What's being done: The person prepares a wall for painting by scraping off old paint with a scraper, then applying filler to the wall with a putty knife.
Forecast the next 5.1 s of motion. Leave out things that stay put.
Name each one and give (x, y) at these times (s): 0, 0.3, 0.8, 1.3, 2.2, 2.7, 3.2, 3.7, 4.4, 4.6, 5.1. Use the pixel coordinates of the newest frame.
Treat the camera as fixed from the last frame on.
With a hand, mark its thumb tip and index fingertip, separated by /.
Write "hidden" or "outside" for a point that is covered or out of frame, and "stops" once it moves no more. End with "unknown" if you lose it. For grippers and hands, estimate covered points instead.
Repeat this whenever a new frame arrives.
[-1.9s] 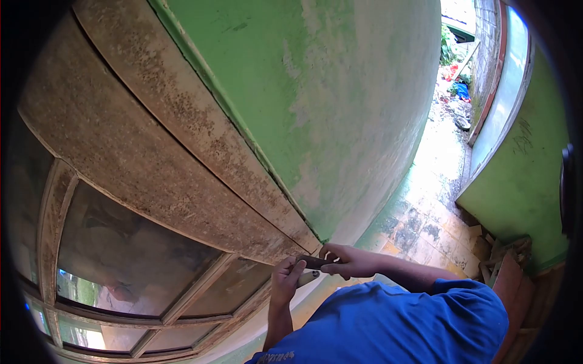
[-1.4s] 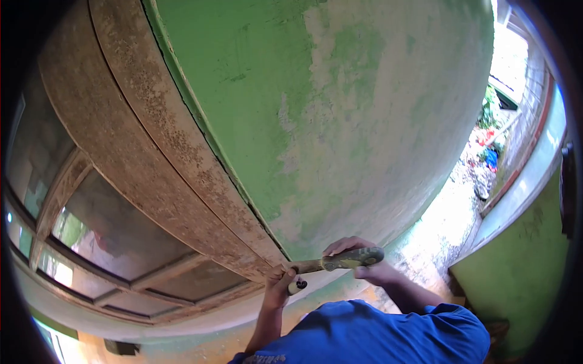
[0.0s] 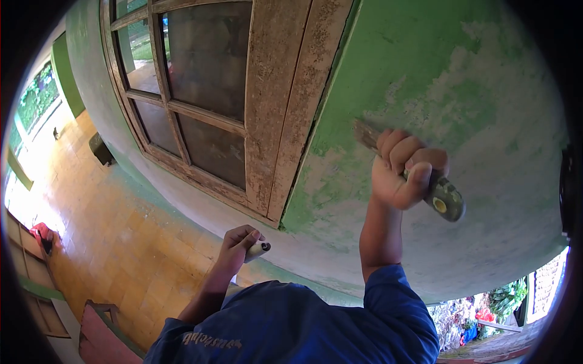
metal scraper with green handle: (405, 164) (399, 159) (379, 180) (346, 147) (391, 181) (406, 176) (393, 171) (358, 144) (362, 133) (373, 138) (347, 164)
rolled piece of sandpaper: (257, 249) (260, 249) (263, 246) (248, 243) (248, 242) (255, 247) (260, 251) (250, 247) stops
left hand: (256, 231)/(260, 240) (261, 231)/(264, 240) (263, 228)/(268, 236) (247, 226)/(252, 235) (247, 224)/(252, 233) (255, 229)/(259, 239) (258, 232)/(263, 242) (249, 228)/(255, 238) unknown
right hand: (432, 176)/(417, 170) (422, 170)/(415, 168) (383, 185)/(385, 182) (366, 167)/(361, 161) (422, 219)/(410, 194) (430, 186)/(423, 186) (416, 173)/(405, 175) (365, 129)/(364, 141) (376, 114)/(372, 128) (394, 126)/(388, 133) (348, 166)/(354, 165)

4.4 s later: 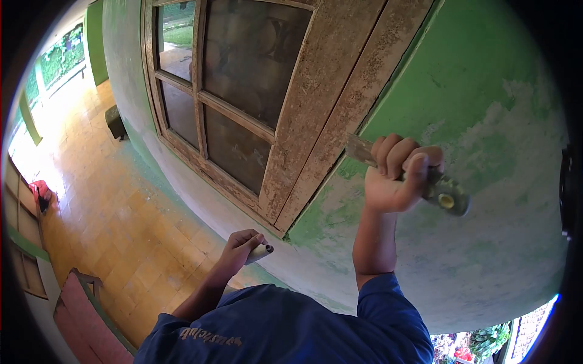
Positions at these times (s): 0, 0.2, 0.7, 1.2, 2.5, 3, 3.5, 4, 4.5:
metal scraper with green handle: (404, 171) (413, 178) (386, 199) (365, 185) (379, 224) (438, 237) (438, 193) (307, 254) (350, 294)
rolled piece of sandpaper: (258, 253) (258, 253) (254, 253) (253, 253) (253, 255) (252, 258) (251, 263) (274, 278) (295, 263)
right hand: (421, 158)/(411, 167) (435, 173)/(426, 176) (389, 201)/(390, 199) (361, 183)/(365, 185) (384, 236)/(383, 228) (464, 268)/(451, 245) (464, 193)/(445, 192) (304, 266)/(303, 252) (360, 303)/(364, 295)

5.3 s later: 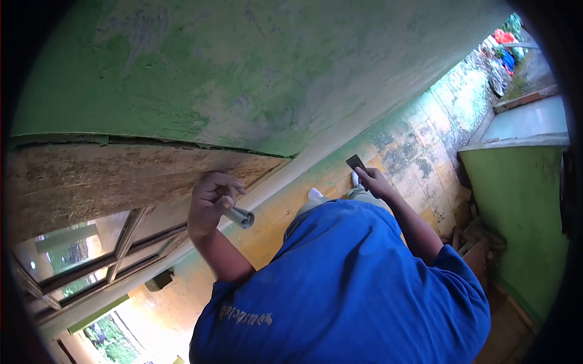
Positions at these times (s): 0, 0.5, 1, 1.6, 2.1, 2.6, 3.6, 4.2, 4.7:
metal scraper with green handle: (363, 174) (327, 175) (318, 162) (323, 165) (324, 165) (310, 195) (291, 316) (265, 358) (234, 354)
rolled piece of sandpaper: (237, 215) (221, 221) (222, 227) (222, 229) (223, 230) (238, 229) (317, 313) outside (243, 363)
left hand: (229, 201)/(237, 184) (210, 214)/(237, 197) (213, 222)/(242, 204) (216, 226)/(243, 210) (218, 227)/(243, 212) (233, 215)/(238, 229) (311, 315)/(311, 307) outside/(285, 361) outside/(242, 362)
right hand: (357, 169)/(360, 182) (316, 164)/(323, 175) (310, 158)/(318, 173) (314, 158)/(320, 174) (316, 156)/(322, 174) (303, 193)/(311, 202) (289, 319)/(296, 317) (261, 360)/(267, 358) (238, 358)/(238, 354)

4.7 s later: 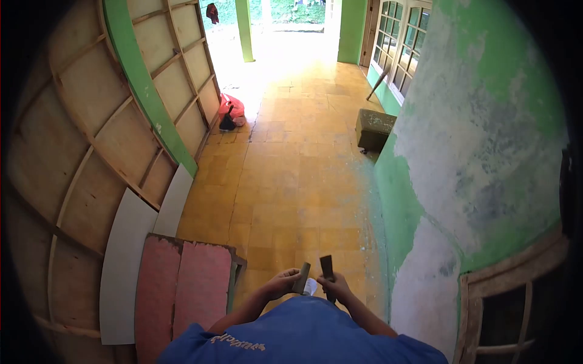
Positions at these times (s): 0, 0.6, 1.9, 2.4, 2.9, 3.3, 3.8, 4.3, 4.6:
metal scraper with green handle: (329, 278) (309, 170) (377, 110) (383, 101) (385, 113) (384, 142) (378, 158) (384, 154) (388, 149)
rolled piece of sandpaper: (302, 278) (295, 172) (366, 105) (374, 95) (382, 104) (398, 112) stops
left hand: (300, 273)/(305, 274) (290, 172)/(294, 172) (363, 101)/(362, 101) (373, 92)/(373, 94) (381, 102)/(383, 103) (395, 111)/(397, 112) (403, 110)/(405, 110) stops
right hand: (320, 279)/(322, 278) (304, 171)/(301, 172) (372, 108)/(373, 110) (380, 99)/(381, 100) (386, 111)/(384, 113) (389, 141)/(383, 142) (382, 156)/(378, 158) (387, 151)/(383, 154) (391, 147)/(387, 149)

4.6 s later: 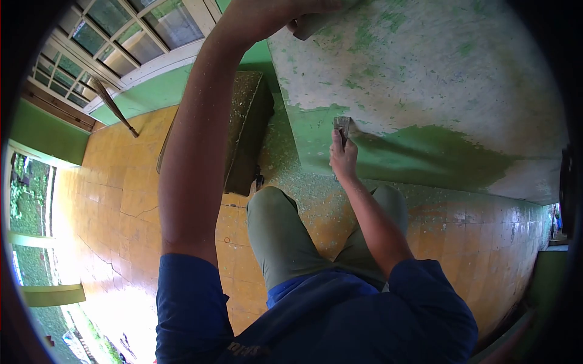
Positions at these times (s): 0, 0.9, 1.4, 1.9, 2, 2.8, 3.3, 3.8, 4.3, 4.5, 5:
metal scraper with green handle: (340, 146) (340, 150) (334, 168) (339, 157) (341, 143) (359, 153) (347, 164) (340, 174) (342, 152) (337, 169) (338, 145)
right hand: (335, 134)/(333, 148) (337, 137)/(334, 153) (333, 144)/(332, 163) (337, 135)/(336, 152) (337, 125)/(336, 142) (362, 134)/(354, 153) (348, 145)/(342, 164) (342, 148)/(338, 164) (341, 137)/(337, 153) (339, 145)/(334, 162) (335, 128)/(330, 148)

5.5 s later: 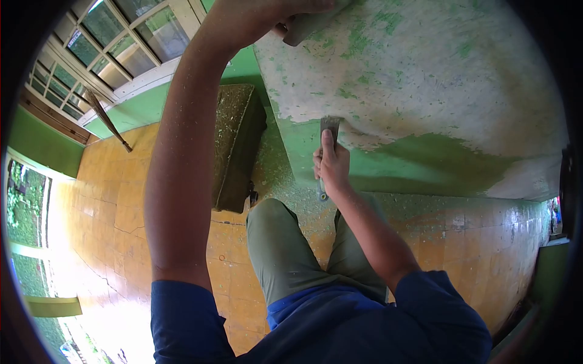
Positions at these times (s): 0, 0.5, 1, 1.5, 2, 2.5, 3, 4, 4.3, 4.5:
metal scraper with green handle: (326, 157) (352, 210) (305, 209) (331, 271) (369, 326) (327, 336) (255, 296) (212, 103) (228, 84) (237, 84)
rolled piece of sandpaper: (312, 21) (277, 197) (288, 239) (304, 309) (342, 349) (340, 353) (273, 323) (283, 230) (245, 214) (246, 203)
left hand: outside (280, 202)/(275, 197) (293, 245)/(284, 237) (310, 314)/(302, 308) (334, 349)/(339, 348) (339, 351)/(336, 351) (263, 300)/(271, 305) (211, 85)/(216, 121) (230, 74)/(234, 89) (241, 72)/(246, 84)
right hand: (328, 134)/(322, 158) (345, 197)/(344, 209) (299, 198)/(300, 211) (323, 267)/(326, 278) (364, 311)/(360, 321) (325, 331)/(327, 332) (261, 322)/(271, 323) (288, 204)/(299, 211) (249, 194)/(260, 202) (250, 186)/(259, 195)

